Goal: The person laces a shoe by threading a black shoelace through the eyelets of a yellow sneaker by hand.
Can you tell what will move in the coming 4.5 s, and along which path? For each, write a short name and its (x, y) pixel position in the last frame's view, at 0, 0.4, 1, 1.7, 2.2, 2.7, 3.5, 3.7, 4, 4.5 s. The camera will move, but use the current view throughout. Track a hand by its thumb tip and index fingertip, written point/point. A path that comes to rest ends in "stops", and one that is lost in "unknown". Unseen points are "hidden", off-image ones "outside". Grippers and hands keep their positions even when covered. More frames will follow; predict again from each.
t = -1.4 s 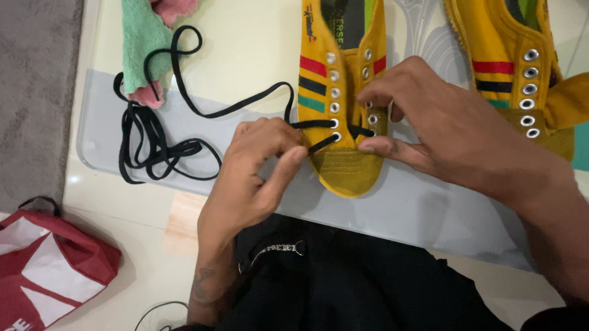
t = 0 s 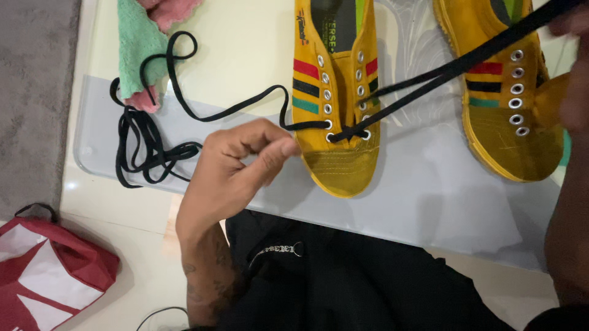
black shoelace: (350, 131) (379, 116) (373, 124) (374, 118) (353, 142) (346, 130) (300, 128) (313, 127) (321, 127) (346, 132)
left hand: (294, 143)/(296, 157) (390, 165)/(379, 114) (379, 141)/(372, 113) (371, 169)/(357, 104) (338, 171)/(348, 160) (333, 145)/(334, 116) (319, 127)/(323, 120) (329, 127)/(332, 118) (337, 124)/(339, 119) (334, 119)/(341, 127)
right hand: (584, 21)/(565, 28) (420, 84)/(401, 107) (588, 43)/(565, 39) (511, 45)/(461, 59) (584, 2)/(514, 11) (354, 138)/(365, 140) (341, 140)/(370, 108) (345, 132)/(366, 108) (355, 120)/(367, 110) (361, 114)/(367, 114)

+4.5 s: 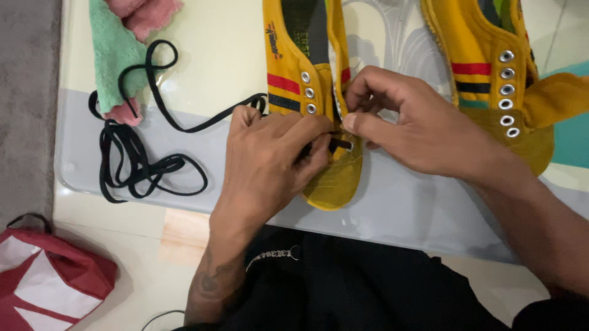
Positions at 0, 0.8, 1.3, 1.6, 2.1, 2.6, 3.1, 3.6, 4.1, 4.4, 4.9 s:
black shoelace: (331, 141) (334, 143) (332, 144) (318, 139) (333, 145) (319, 139) (314, 140) stops
left hand: (318, 128)/(325, 136) (316, 127)/(312, 145) (311, 130)/(312, 145) (323, 134)/(327, 131) (310, 130)/(310, 142) (330, 134)/(330, 139) (331, 138)/(331, 133) (342, 167)/(307, 103) (340, 161)/(311, 106) stops
right hand: (347, 119)/(353, 120) (342, 119)/(344, 118) (338, 103)/(356, 121) (345, 99)/(343, 118) (343, 100)/(350, 120) (340, 107)/(348, 123) (351, 140)/(365, 137) (382, 129)/(374, 100) (393, 108)/(391, 86) (358, 144)/(366, 133) (364, 139)/(357, 110)

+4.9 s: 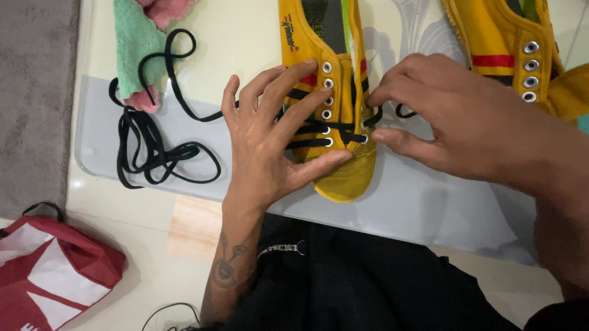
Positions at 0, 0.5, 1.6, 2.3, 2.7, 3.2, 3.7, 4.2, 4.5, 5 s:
yellow sneaker: (331, 85) (332, 85) (332, 86) (330, 91) (330, 91) (330, 91) (341, 91) stops
black shoelace: (331, 128) (334, 126) (347, 136) (345, 137) stops
left hand: (354, 151)/(329, 96) (354, 151)/(328, 97) (361, 164)/(329, 98) (310, 124)/(308, 125) (296, 116)/(297, 124) (326, 133)/(302, 134) (308, 121)/(305, 135) (325, 135)/(313, 134) (319, 127)/(311, 134) (314, 125)/(305, 135)
right hand: (382, 131)/(375, 103) (401, 117)/(390, 88) (418, 101)/(420, 83) (369, 112)/(379, 133) (377, 115)/(375, 128) (373, 126)/(381, 120) (374, 142)/(376, 153) (369, 117)/(371, 153) (368, 122)/(363, 149) (375, 127)/(377, 134)

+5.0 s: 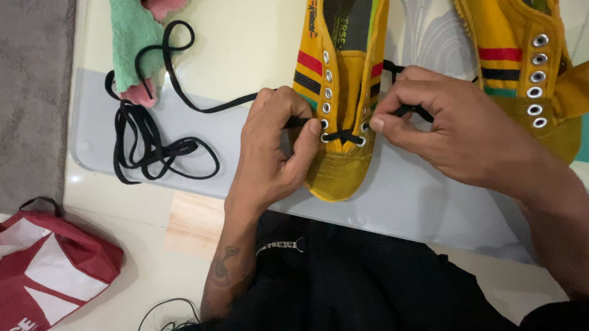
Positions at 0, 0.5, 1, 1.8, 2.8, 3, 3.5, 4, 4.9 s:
yellow sneaker: (340, 87) (341, 88) (337, 85) (336, 86) (336, 86) (336, 86) (345, 74) (342, 77) (334, 82)
black shoelace: (343, 135) (347, 136) (351, 134) (349, 136) (346, 134) (344, 134) (384, 127) (366, 128) (344, 133)
left hand: (313, 120)/(304, 130) (344, 138)/(341, 118) (339, 134)/(350, 123) (337, 128)/(340, 123) (301, 119)/(299, 132) (301, 120)/(295, 132) (389, 131)/(379, 108) (341, 113)/(338, 116) (339, 90)/(308, 103)
right hand: (375, 123)/(377, 130) (372, 126)/(374, 132) (382, 124)/(375, 124) (376, 130)/(380, 131) (383, 131)/(383, 136) (384, 123)/(386, 129) (443, 74)/(429, 89) (434, 83)/(471, 99) (377, 94)/(383, 94)

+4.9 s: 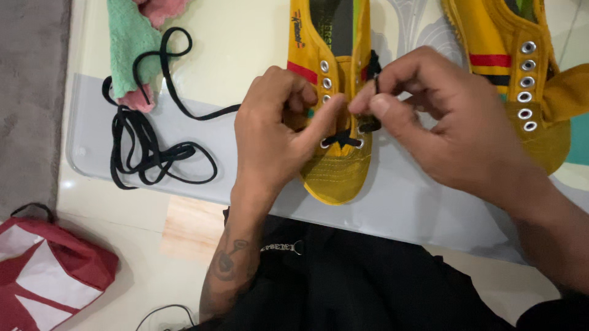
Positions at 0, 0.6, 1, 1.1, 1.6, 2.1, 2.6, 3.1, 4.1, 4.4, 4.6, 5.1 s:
black shoelace: (342, 138) (331, 140) (332, 139) (333, 139) (330, 140) (326, 120) (335, 123) (337, 125) (333, 123) stops
left hand: (336, 96)/(306, 108) (298, 103)/(285, 123) (298, 105)/(284, 127) (299, 105)/(287, 126) (307, 123)/(306, 119) (233, 90)/(235, 89) (308, 115)/(305, 111) (301, 109)/(289, 96) (250, 89)/(254, 84) (305, 114)/(301, 112) (250, 100)/(251, 108) (297, 113)/(293, 116)
right hand: (374, 100)/(380, 100) (340, 122)/(348, 125) (338, 119)/(345, 122) (337, 121)/(342, 120) (331, 119)/(330, 113) (354, 117)/(354, 109) (361, 121)/(365, 113) (364, 115)/(369, 121) (373, 122)/(372, 121) (378, 111)/(363, 104) (379, 108)/(364, 96) (374, 113)/(360, 100)

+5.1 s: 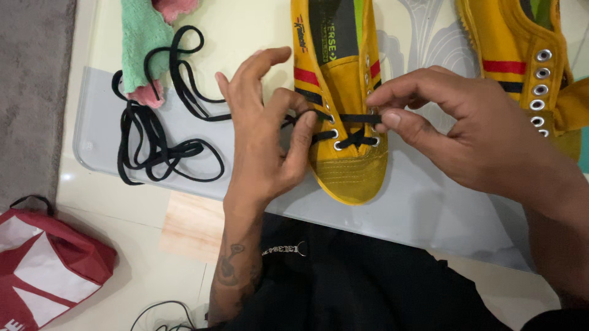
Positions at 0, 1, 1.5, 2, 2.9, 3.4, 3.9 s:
black shoelace: (344, 124) (339, 126) (342, 128) (339, 127) (322, 128) (314, 137) (305, 148)
left hand: (309, 115)/(304, 117) (302, 103)/(299, 109) (310, 115)/(306, 122) (309, 104)/(304, 118) (307, 105)/(299, 119) (312, 160)/(298, 149) (297, 170)/(288, 162)
right hand: (387, 117)/(372, 103) (366, 157)/(366, 96) (365, 156)/(360, 68) (361, 154)/(356, 67) (364, 152)/(349, 88) (366, 156)/(371, 62) (372, 149)/(372, 60)

